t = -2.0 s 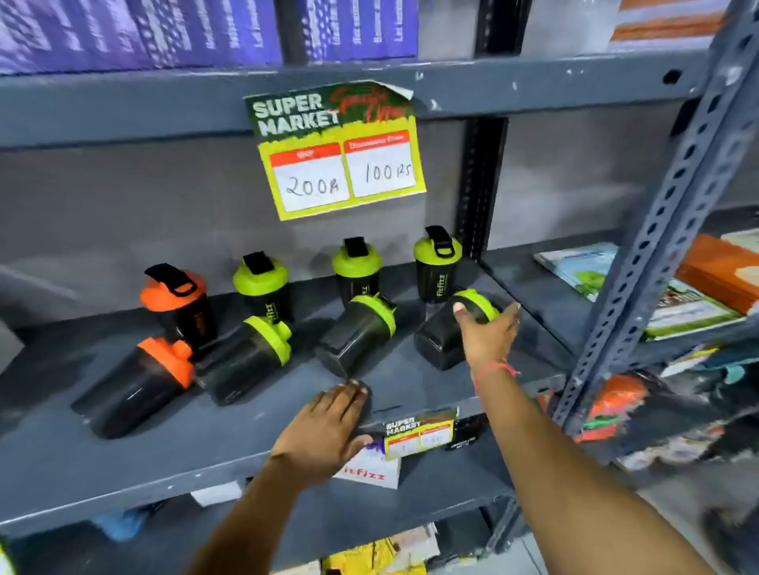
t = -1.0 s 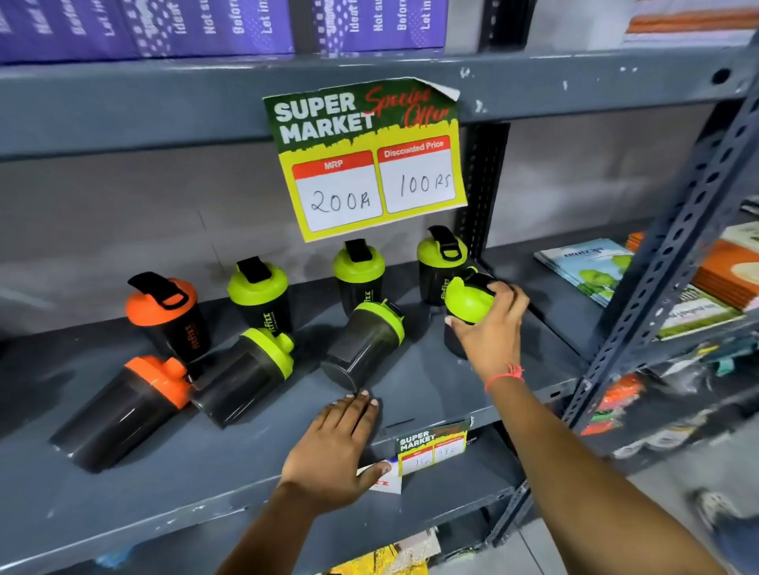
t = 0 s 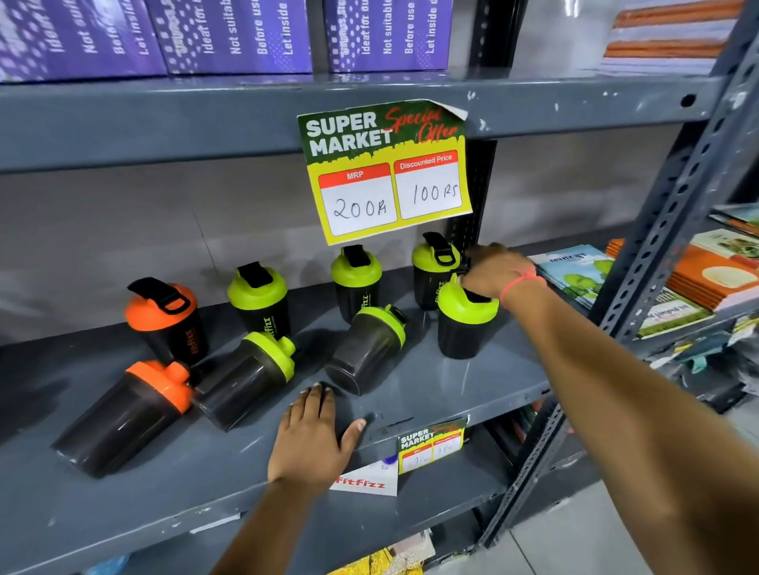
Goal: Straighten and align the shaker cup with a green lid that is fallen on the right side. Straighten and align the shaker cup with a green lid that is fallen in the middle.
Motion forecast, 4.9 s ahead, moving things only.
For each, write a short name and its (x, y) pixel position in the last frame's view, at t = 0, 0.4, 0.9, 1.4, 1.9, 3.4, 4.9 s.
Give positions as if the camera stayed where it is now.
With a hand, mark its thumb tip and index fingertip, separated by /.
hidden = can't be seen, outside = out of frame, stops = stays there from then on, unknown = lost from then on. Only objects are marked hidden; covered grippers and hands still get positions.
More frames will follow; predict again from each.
left hand: (358, 418)/(325, 381) (359, 417)/(325, 386) (358, 419)/(325, 384) (361, 410)/(325, 395) (360, 411)/(327, 392) (341, 414)/(322, 379) (344, 415)/(324, 381)
right hand: (460, 278)/(464, 255) (447, 314)/(453, 275) (434, 302)/(473, 278) (465, 324)/(471, 283) (433, 297)/(472, 285) (366, 322)/(391, 327) (411, 313)/(397, 311)

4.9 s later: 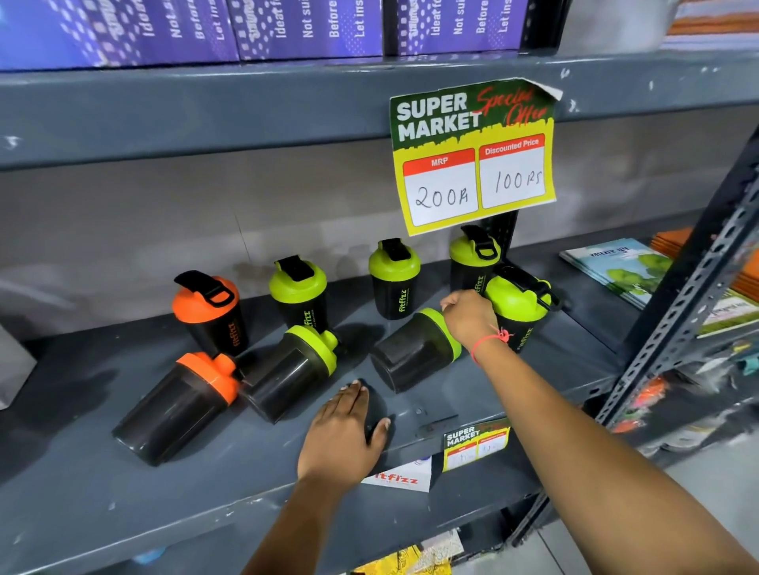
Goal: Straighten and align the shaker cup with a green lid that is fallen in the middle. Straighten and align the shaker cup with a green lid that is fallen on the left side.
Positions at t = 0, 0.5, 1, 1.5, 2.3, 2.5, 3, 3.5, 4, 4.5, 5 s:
black shaker cup with green lid: (416, 350) (417, 353) (422, 337) (409, 341) (431, 339) (435, 340) (434, 338) (429, 333) (427, 322) stops
black shaker cup with green lid: (289, 372) (289, 372) (289, 372) (289, 372) (289, 372) (289, 372) (289, 372) (289, 372) (289, 372) (283, 378) (294, 357)
left hand: (390, 411)/(366, 376) (386, 411)/(365, 374) (386, 412)/(364, 375) (386, 412)/(364, 376) (386, 415)/(365, 379) (388, 415)/(365, 381) (394, 418)/(365, 382) (388, 414)/(367, 377) (350, 460)/(322, 423) (233, 483)/(214, 474) (219, 505)/(228, 419)
right hand: (454, 309)/(439, 306) (451, 309)/(463, 311) (433, 300)/(452, 300) (419, 336)/(427, 334) (421, 320)/(418, 293) (405, 301)/(435, 284) (424, 321)/(433, 290) (422, 341)/(410, 283) (364, 256)/(384, 212) (273, 331)/(324, 321) (278, 350)/(304, 321)

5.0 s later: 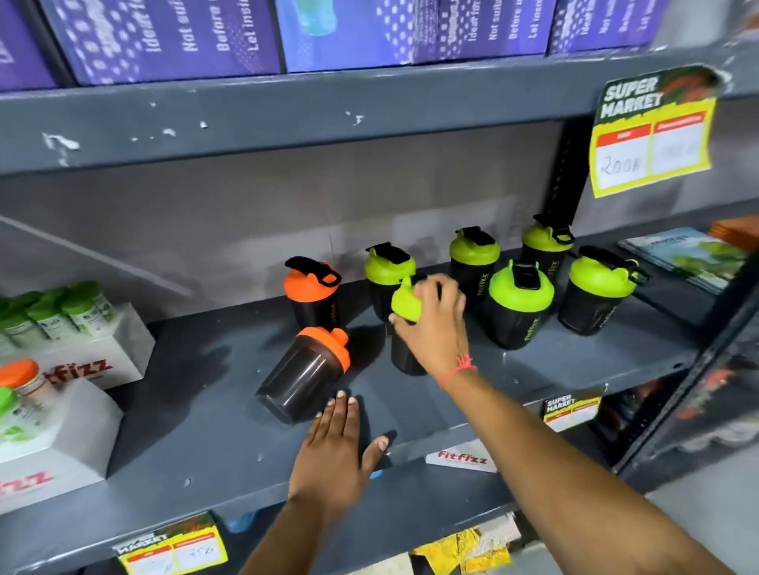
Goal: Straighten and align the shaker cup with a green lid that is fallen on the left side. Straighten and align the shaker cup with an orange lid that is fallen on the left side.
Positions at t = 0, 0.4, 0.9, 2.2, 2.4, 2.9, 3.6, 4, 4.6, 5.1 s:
black shaker cup with green lid: (409, 328) (403, 334) (414, 337) (427, 337) (429, 337) (417, 335) stops
black shaker cup with orange lid: (305, 373) (305, 373) (305, 373) (305, 373) (305, 373) (302, 376) (306, 344) (303, 358) (317, 360) (330, 359)
left hand: (378, 446)/(348, 385) (385, 438)/(354, 384) (387, 438)/(354, 384) (392, 438)/(355, 380) (392, 440)/(354, 382) (223, 483)/(205, 458) (257, 433)/(245, 399) (255, 435)/(245, 402) (266, 431)/(243, 401) (267, 430)/(242, 401)
right hand: (392, 322)/(415, 297) (376, 343)/(404, 321) (422, 342)/(397, 307) (419, 341)/(395, 283) (409, 334)/(393, 272) (277, 328)/(328, 317) (288, 363)/(304, 317) (289, 347)/(314, 320) (328, 353)/(311, 319) (326, 354)/(304, 314)

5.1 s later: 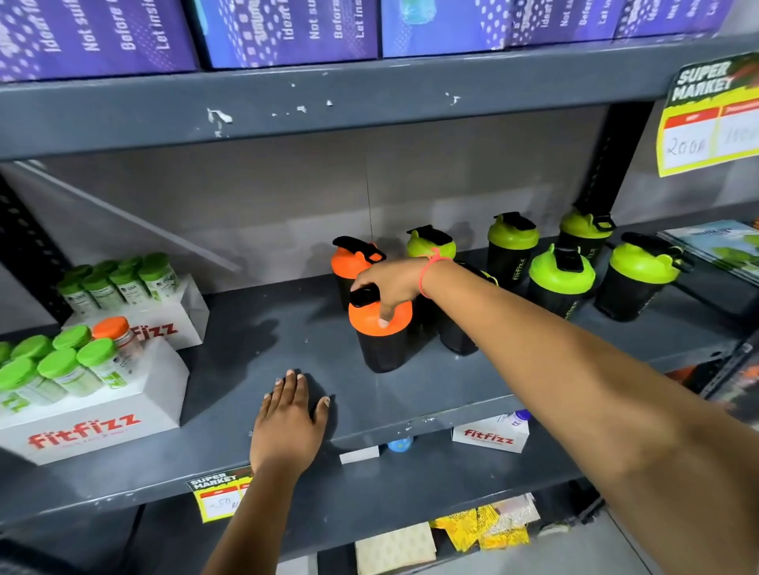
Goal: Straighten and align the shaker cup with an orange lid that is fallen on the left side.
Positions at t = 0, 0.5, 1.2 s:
right hand: (380, 324)/(356, 288) (364, 335)/(350, 311) (354, 331)/(360, 283)

